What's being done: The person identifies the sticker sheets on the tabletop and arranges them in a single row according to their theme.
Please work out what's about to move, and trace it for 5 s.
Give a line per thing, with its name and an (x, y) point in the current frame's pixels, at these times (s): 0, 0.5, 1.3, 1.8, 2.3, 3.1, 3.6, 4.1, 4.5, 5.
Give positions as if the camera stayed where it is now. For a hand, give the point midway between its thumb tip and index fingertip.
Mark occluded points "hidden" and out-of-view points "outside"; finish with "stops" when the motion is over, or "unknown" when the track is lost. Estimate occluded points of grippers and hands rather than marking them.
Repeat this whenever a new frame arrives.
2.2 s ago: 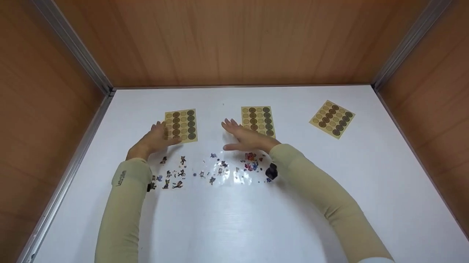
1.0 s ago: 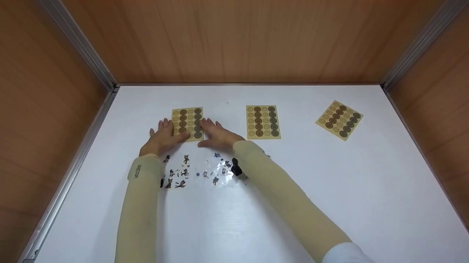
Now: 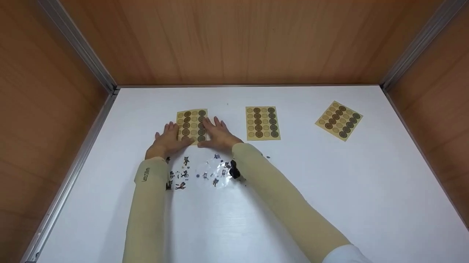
tan sheet of round stickers: (192, 127) (193, 126) (195, 126) (199, 126) (202, 126) (201, 125) (205, 124) (210, 119) (225, 113) (274, 123)
left hand: (180, 131) (182, 131) (185, 132) (186, 130) (192, 130) (191, 129) (191, 124) (198, 114) (210, 109) (258, 124)
right hand: (198, 131) (201, 131) (200, 129) (205, 122) (208, 121) (210, 120) (212, 118) (215, 115) (233, 112) (282, 120)

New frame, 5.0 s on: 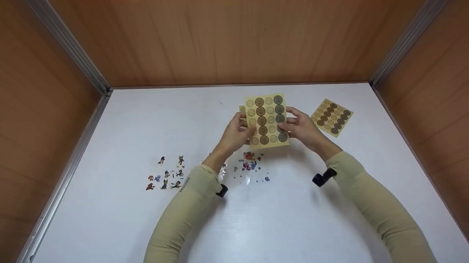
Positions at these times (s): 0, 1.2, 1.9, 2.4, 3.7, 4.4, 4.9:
tan sheet of round stickers: (267, 121) (295, 162) (293, 165) stops
left hand: (251, 122) (275, 157) (275, 162) (275, 162) (274, 170) stops
right hand: (274, 118) (301, 156) (300, 162) (299, 171) unknown

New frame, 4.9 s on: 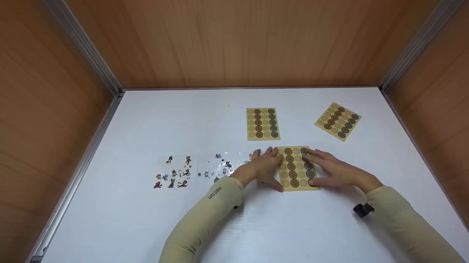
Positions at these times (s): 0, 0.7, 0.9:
left hand: (279, 174) (274, 156) (268, 145)
right hand: (303, 169) (302, 154) (300, 143)

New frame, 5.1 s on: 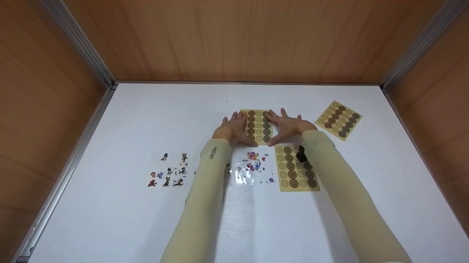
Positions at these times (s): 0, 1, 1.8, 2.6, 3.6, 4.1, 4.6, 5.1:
tan sheet of round stickers: (256, 127) (257, 127) (257, 128) (257, 125) (257, 123) (257, 122) (257, 122) (264, 113)
right hand: (264, 128) (264, 125) (266, 128) (262, 119) (260, 116) (260, 116) (260, 115) (267, 109)

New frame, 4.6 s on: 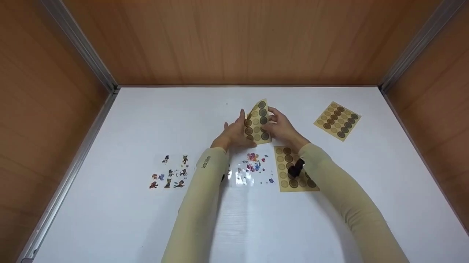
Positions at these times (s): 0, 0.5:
tan sheet of round stickers: (256, 123) (263, 115)

